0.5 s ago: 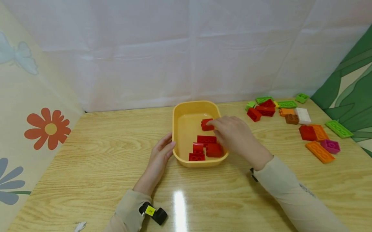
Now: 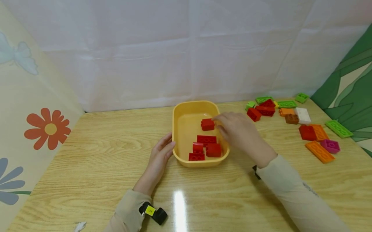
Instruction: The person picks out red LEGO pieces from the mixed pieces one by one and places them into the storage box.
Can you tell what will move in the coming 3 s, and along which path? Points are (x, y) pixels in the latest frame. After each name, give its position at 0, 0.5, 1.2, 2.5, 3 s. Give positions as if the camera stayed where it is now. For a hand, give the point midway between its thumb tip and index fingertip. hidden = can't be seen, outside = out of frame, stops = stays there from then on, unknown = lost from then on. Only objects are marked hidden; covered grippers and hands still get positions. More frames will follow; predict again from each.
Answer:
right hand: (223, 124) (230, 119) (237, 115) (251, 108) (258, 107)

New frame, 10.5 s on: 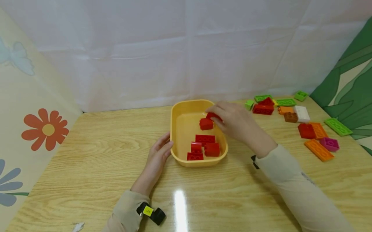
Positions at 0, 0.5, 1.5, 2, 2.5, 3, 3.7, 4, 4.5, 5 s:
red rectangular LEGO brick: (213, 116) (207, 121) (207, 126) (207, 128) (207, 129) stops
right hand: (216, 116) (212, 122) (212, 128) (213, 129) (213, 131) (213, 130) (218, 124) (225, 118) (239, 113) (252, 107)

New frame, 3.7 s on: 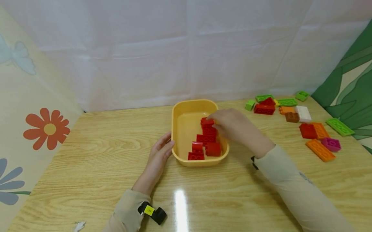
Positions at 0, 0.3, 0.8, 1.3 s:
right hand: (219, 124) (226, 118) (240, 113) (253, 107)

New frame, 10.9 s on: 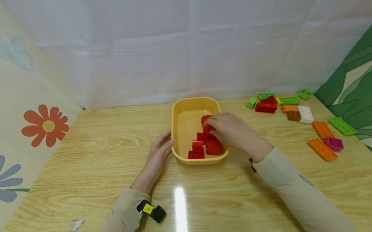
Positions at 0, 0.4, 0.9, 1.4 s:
right hand: (216, 131) (220, 122) (235, 112) (249, 105)

